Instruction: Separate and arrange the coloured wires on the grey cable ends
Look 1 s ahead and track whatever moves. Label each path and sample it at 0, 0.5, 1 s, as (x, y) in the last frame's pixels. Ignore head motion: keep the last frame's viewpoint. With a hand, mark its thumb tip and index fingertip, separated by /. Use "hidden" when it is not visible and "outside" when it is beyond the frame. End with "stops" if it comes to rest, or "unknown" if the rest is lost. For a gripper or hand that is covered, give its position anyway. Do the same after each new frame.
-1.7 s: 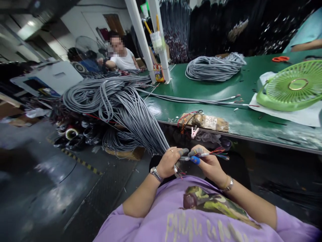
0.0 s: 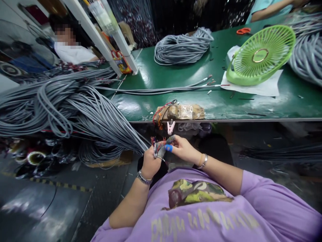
bunch of grey cables with coloured wire ends: (156, 152) (152, 153) (150, 150)
left hand: (164, 149)/(165, 143) (163, 148)/(164, 153) (163, 145)/(164, 148)

